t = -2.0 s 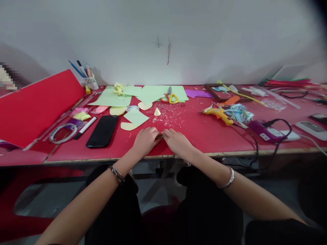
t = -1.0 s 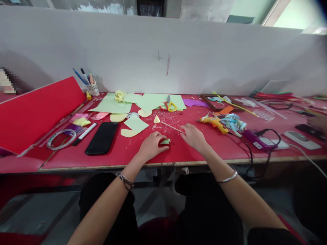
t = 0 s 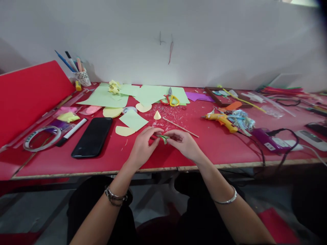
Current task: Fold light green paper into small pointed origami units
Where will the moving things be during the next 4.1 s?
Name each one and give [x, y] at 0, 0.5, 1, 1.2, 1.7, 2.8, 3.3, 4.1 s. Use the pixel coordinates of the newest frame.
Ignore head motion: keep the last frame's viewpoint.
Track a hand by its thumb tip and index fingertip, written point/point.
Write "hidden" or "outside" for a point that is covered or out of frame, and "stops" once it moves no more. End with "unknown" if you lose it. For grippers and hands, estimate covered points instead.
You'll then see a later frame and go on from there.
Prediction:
small rolled light green paper piece: [163, 137] [163, 140] [156, 156] [156, 156] [163, 142] [164, 141] [162, 141] [162, 140]
left hand: [159, 138]/[164, 133] [162, 138]/[160, 132] [163, 141]/[162, 135] [154, 133]/[157, 129] [155, 132]/[156, 131] [163, 140]/[166, 133] [160, 139]/[163, 129] [163, 140]/[161, 127]
right hand: [166, 141]/[163, 136] [165, 143]/[164, 139] [165, 143]/[163, 141] [159, 151]/[159, 141] [165, 145]/[161, 140] [164, 145]/[165, 138] [164, 145]/[165, 140] [164, 143]/[165, 138]

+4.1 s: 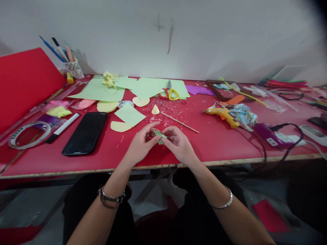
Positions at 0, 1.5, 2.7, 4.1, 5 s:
small rolled light green paper piece: [159, 136] [161, 140] [165, 120] hidden [161, 120]
small yellow paper cone: [155, 110] [155, 110] [155, 110] [148, 112] [147, 130]
left hand: [161, 135]/[159, 123] [150, 139]/[157, 120] [144, 136]/[146, 128] [142, 128]/[135, 111] [148, 133]/[151, 126]
right hand: [162, 139]/[163, 134] [165, 146]/[154, 133] [167, 121]/[167, 121] [151, 110]/[147, 111] [164, 118]/[161, 120]

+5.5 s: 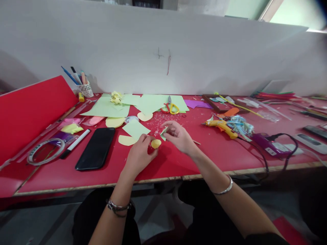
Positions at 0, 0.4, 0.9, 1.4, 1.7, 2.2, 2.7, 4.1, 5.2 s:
small rolled light green paper piece: [163, 134] [161, 139] [158, 143] stops
left hand: [156, 148]/[155, 141] [159, 149]/[159, 140] [157, 147]/[156, 131] [157, 149]/[157, 129] [158, 149]/[159, 130] [157, 146]/[159, 132] [153, 147]/[159, 133] [159, 145]/[160, 132] [158, 145]/[156, 134]
right hand: [163, 135]/[161, 129] [163, 138]/[159, 137] [161, 140]/[157, 140] [162, 140]/[156, 142] [162, 138]/[155, 140] [161, 140]/[153, 136] [162, 138]/[155, 140] [159, 141]/[154, 138] [161, 145]/[155, 142]

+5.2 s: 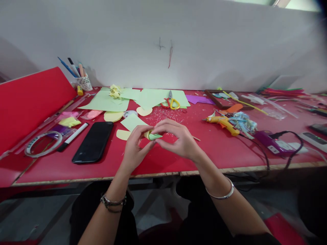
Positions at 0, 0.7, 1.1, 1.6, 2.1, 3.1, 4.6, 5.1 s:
small rolled light green paper piece: [154, 137] [154, 136] [153, 139] [152, 141] [149, 144] [158, 133] hidden [165, 129]
small yellow paper cone: [147, 135] [148, 136] [147, 137] [147, 138] [145, 139] [144, 136] [146, 138] [152, 120]
left hand: [155, 140]/[154, 129] [156, 140]/[155, 134] [155, 140]/[153, 133] [156, 143]/[150, 133] [156, 143]/[146, 127] [152, 138]/[146, 122] [147, 143]/[147, 130] [129, 131]/[126, 121]
right hand: [158, 140]/[152, 136] [158, 138]/[151, 138] [157, 143]/[151, 137] [156, 144]/[156, 144] [156, 145]/[154, 147] [165, 135]/[163, 135] [155, 135]/[154, 127] [157, 121]/[157, 117]

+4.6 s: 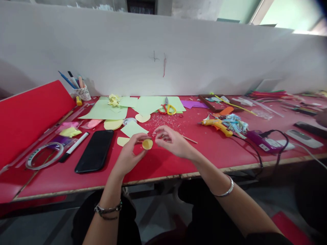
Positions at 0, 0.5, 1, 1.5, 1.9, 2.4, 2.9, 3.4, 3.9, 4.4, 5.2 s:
small yellow paper cone: [147, 144] [152, 127] stops
light green paper square: [134, 129] [134, 129] [130, 130] [131, 128] [149, 140] [170, 155] stops
left hand: [148, 148]/[148, 137] [131, 138]/[128, 129] [124, 138]/[127, 137] [131, 140]/[130, 130] [147, 149]/[149, 149] [165, 164]/[169, 153] [169, 163]/[164, 142] [170, 164]/[166, 143] [171, 165]/[167, 143] [169, 166]/[167, 145] [167, 170]/[169, 158]
right hand: [155, 141]/[154, 133] [156, 127]/[156, 124] [142, 134]/[141, 135] [142, 131]/[139, 133] [159, 149]/[153, 148] [180, 164]/[173, 168] [166, 155]/[169, 154] [168, 150]/[171, 153] stops

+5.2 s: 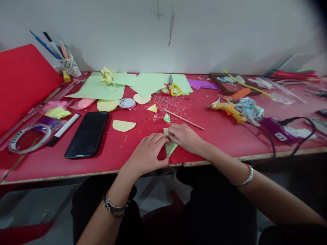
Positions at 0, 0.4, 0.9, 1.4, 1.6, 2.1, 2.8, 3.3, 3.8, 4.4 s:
light green paper square: [170, 144] [172, 139] [173, 139] [176, 140] [176, 144] [177, 152] [171, 148] [169, 145] [166, 150] [170, 149]
left hand: [168, 158]/[170, 145] [169, 157]/[171, 144] [168, 157]/[171, 144] [172, 156]/[171, 144] [164, 151]/[167, 144] [177, 169]/[175, 153] [169, 157]/[161, 159] [166, 162]/[171, 155] [157, 166]/[160, 159] [159, 165]/[159, 160]
right hand: [168, 135]/[170, 138] [182, 158]/[170, 157] [192, 142]/[184, 138] [173, 170]/[171, 146] [183, 166]/[173, 149] [182, 166]/[175, 152] [173, 157]/[173, 159] [171, 150]/[173, 152] [173, 151]/[166, 145] [193, 157]/[184, 153]

